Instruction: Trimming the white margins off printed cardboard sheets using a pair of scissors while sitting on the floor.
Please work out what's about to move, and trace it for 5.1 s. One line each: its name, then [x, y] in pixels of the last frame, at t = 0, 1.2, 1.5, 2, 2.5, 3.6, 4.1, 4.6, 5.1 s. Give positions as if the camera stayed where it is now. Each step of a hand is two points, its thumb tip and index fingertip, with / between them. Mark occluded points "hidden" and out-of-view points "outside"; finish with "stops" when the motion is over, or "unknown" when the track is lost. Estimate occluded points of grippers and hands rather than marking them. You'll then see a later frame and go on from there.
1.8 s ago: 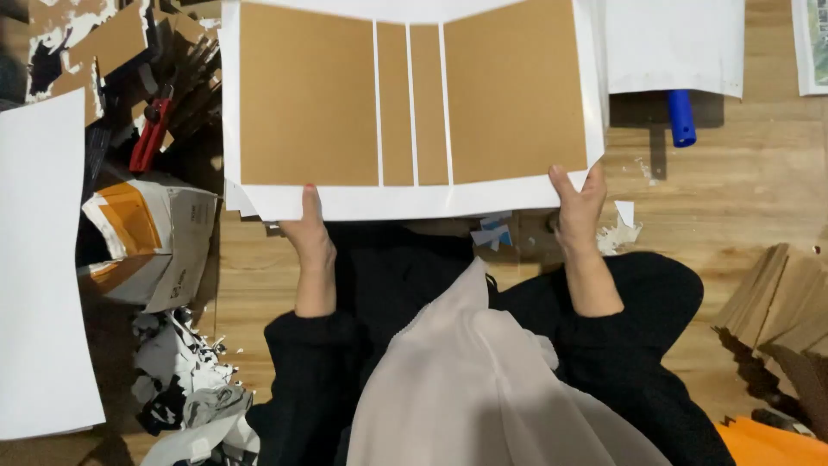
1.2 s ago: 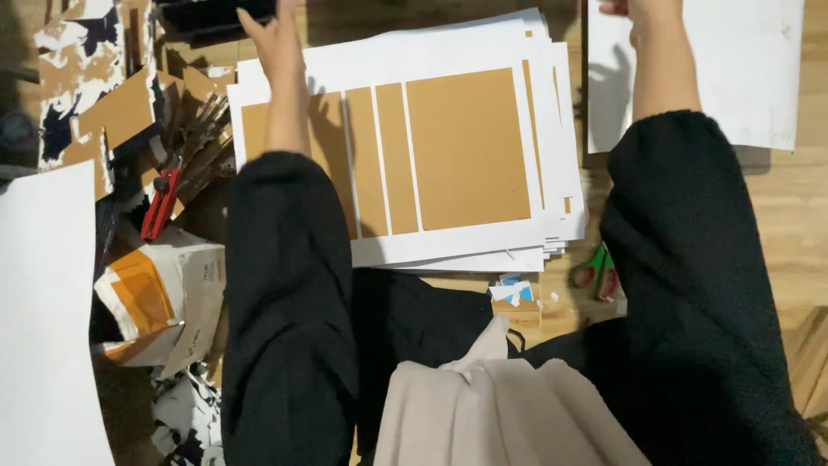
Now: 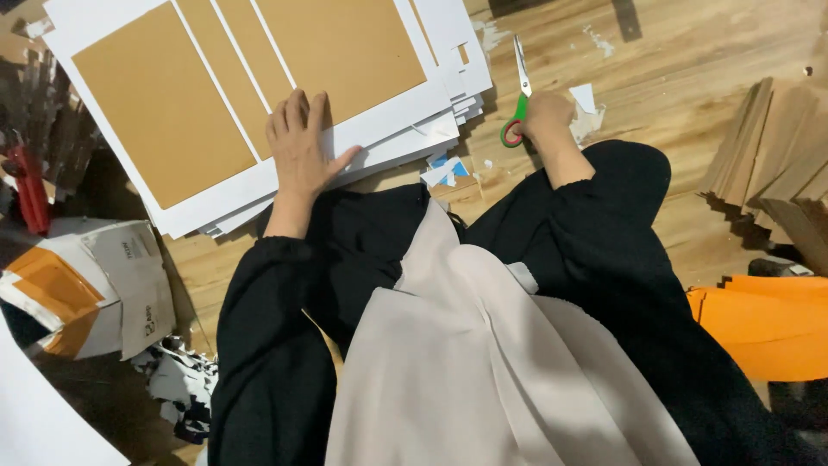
white sheet with brown cardboard panels: [246, 67] [294, 104] [292, 124] [286, 146] stops
green-handled scissors: [523, 93] [528, 95] [519, 73] [536, 114] [493, 194] [489, 186] stops
left hand: [357, 143]/[323, 95] [413, 160]/[418, 160] [409, 165]/[407, 167] [445, 149]/[450, 151] [445, 147]/[448, 145] [447, 150]/[447, 147] [449, 152]/[448, 149] [451, 152]/[448, 149] [422, 164]/[427, 166]
right hand: [516, 130]/[541, 112] [489, 141]/[502, 135] [485, 121]/[488, 106] [485, 159]/[489, 153] [476, 221]/[485, 248] [468, 210]/[482, 237] stops

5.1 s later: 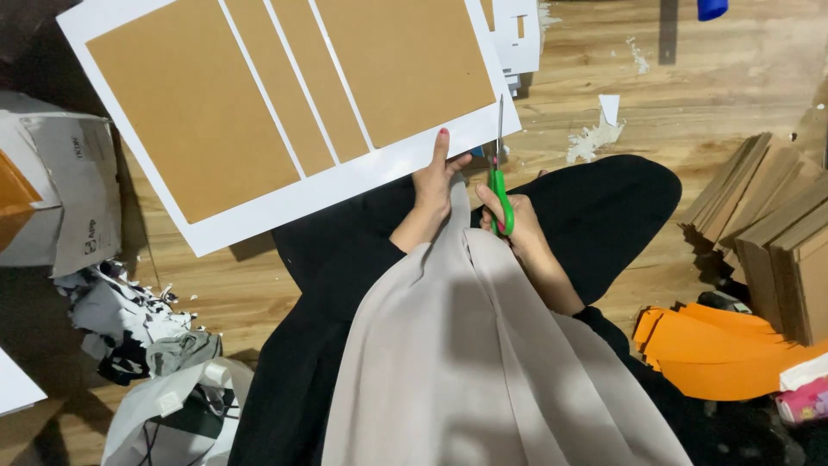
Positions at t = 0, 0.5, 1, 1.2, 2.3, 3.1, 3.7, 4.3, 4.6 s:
green-handled scissors: [498, 166] [499, 156] [500, 154] [501, 153] [501, 146] [501, 146] [497, 142] stops
left hand: [443, 129]/[443, 133] [445, 128]/[449, 138] [447, 128]/[452, 140] [448, 129]/[452, 139] [448, 134]/[454, 140] [448, 133]/[456, 142] [452, 129]/[458, 145] [452, 123]/[466, 159] [457, 128]/[462, 155]
right hand: [481, 186]/[489, 220] [481, 179]/[489, 213] [481, 174]/[487, 209] [480, 173]/[487, 208] [480, 164]/[487, 198] [478, 162]/[486, 197] [473, 161]/[475, 191] [466, 166]/[460, 170] [463, 174]/[461, 177]

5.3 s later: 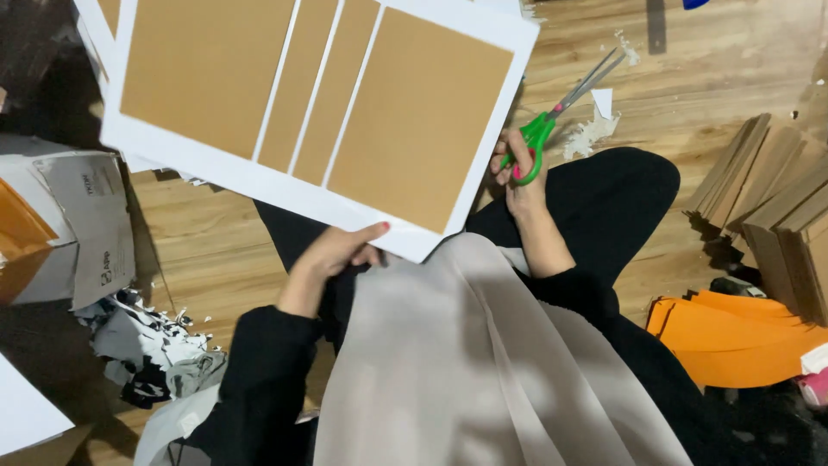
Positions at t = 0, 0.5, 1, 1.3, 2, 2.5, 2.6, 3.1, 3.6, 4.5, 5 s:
white sheet with brown cardboard panels: [317, 85] [262, 44] [261, 51] [268, 52] [268, 58] [269, 63] [269, 63] [269, 61] [268, 60] stops
green-handled scissors: [556, 111] [494, 104] [482, 117] [468, 178] [463, 165] [462, 165] [462, 165] [461, 164] [461, 166] [460, 160] [460, 157]
left hand: [382, 230]/[375, 229] [253, 207]/[242, 206] [421, 129]/[422, 134] [428, 128]/[423, 123] [431, 131]/[426, 129] [432, 131]/[426, 127] [433, 132]/[426, 128] [432, 131]/[427, 128] [433, 133]/[427, 129] [428, 132]/[431, 131] [427, 130]/[437, 133]
right hand: [514, 128]/[506, 135] [444, 124]/[457, 136] [448, 150]/[453, 167] [452, 204]/[457, 226] [448, 198]/[460, 221] [445, 194]/[460, 219] [445, 194]/[460, 219] [446, 194]/[462, 220] [445, 193]/[464, 222] [444, 186]/[459, 215] [441, 181]/[456, 211]

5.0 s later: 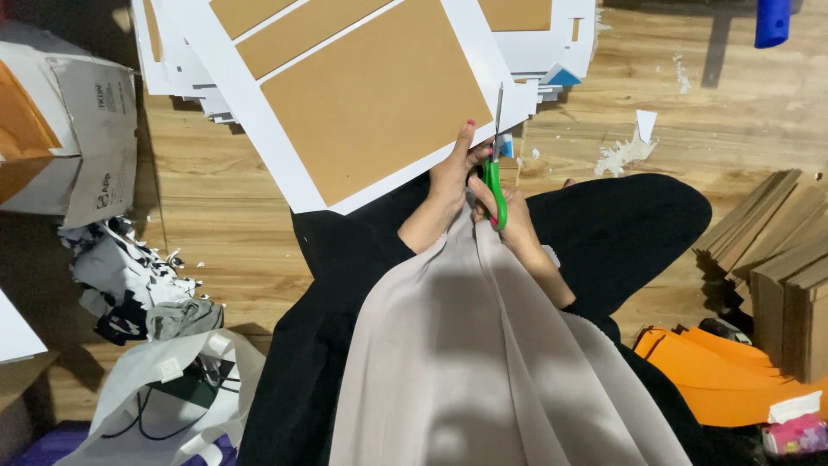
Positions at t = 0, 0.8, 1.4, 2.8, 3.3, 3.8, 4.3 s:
white sheet with brown cardboard panels: [310, 8] [311, 6] outside [319, 21] [321, 21] [323, 24] [325, 28]
green-handled scissors: [494, 155] [494, 154] [499, 137] [503, 138] stops
left hand: [466, 121]/[474, 125] [468, 123]/[474, 126] [244, 172]/[261, 170] [303, 149]/[295, 147] [309, 154]/[301, 151] [311, 158]/[303, 156] [312, 160]/[305, 159]
right hand: [470, 177]/[479, 209] [470, 173]/[477, 208] [472, 159]/[472, 191] [476, 157]/[474, 186] stops

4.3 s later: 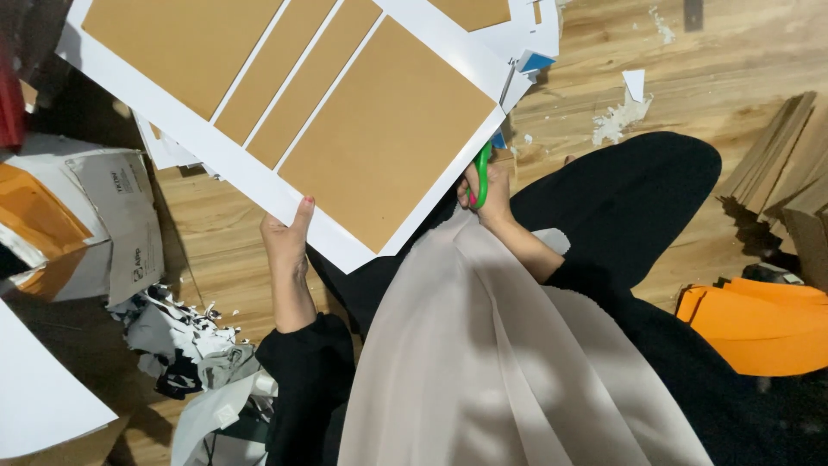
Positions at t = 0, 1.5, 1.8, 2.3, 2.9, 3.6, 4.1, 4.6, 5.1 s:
white sheet with brown cardboard panels: [294, 73] [312, 43] [333, 76] [345, 75] [339, 82] [314, 90] stops
green-handled scissors: [490, 136] [524, 126] [527, 115] [552, 96] [551, 92] [524, 169] [520, 169] [515, 161] [516, 162]
left hand: [307, 197]/[301, 198] [392, 113]/[390, 77] [386, 170]/[386, 150] [471, 189]/[473, 166] [501, 105]/[504, 120] [466, 116]/[477, 108] [462, 126]/[473, 113] [461, 127]/[479, 119] [460, 127]/[480, 120]
right hand: [466, 161]/[466, 186] [496, 148]/[488, 166] [507, 130]/[491, 141] [500, 115]/[503, 116] [507, 120]/[509, 132] [504, 197]/[503, 224] [500, 196]/[501, 224] [495, 187]/[499, 215] [497, 187]/[501, 216]

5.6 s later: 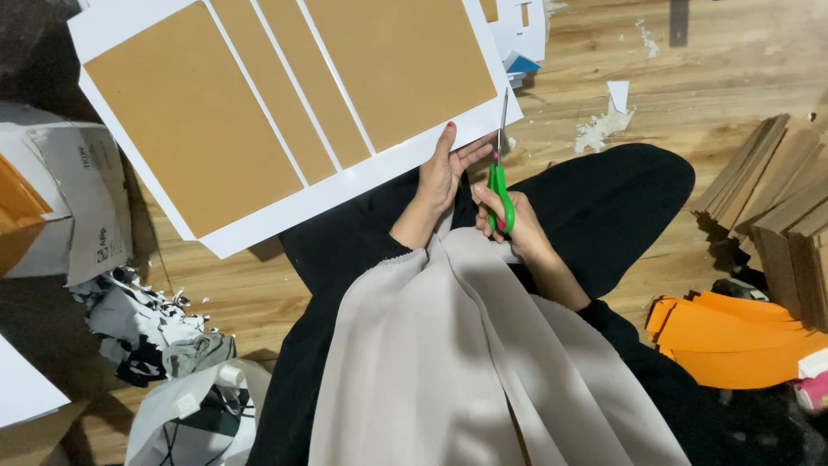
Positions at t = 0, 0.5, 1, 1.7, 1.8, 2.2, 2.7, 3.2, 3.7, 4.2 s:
green-handled scissors: [498, 160] [499, 161] [498, 161] [499, 154] [500, 153] [500, 150] [499, 148] [501, 144] [497, 142] [493, 131]
left hand: [445, 122]/[467, 116] [450, 124]/[464, 116] [446, 124]/[466, 119] [449, 125]/[466, 122] [449, 126]/[466, 122] [449, 129]/[467, 127] [448, 127]/[470, 128] [449, 125]/[481, 131] [453, 132]/[477, 135] [407, 148]/[410, 151]
right hand: [480, 185]/[484, 215] [480, 184]/[487, 218] [478, 185]/[487, 219] [480, 174]/[487, 210] [480, 175]/[486, 211] [477, 168]/[484, 203] [475, 166]/[482, 202] [475, 166]/[482, 199] [470, 163]/[472, 194] [462, 152]/[463, 180]

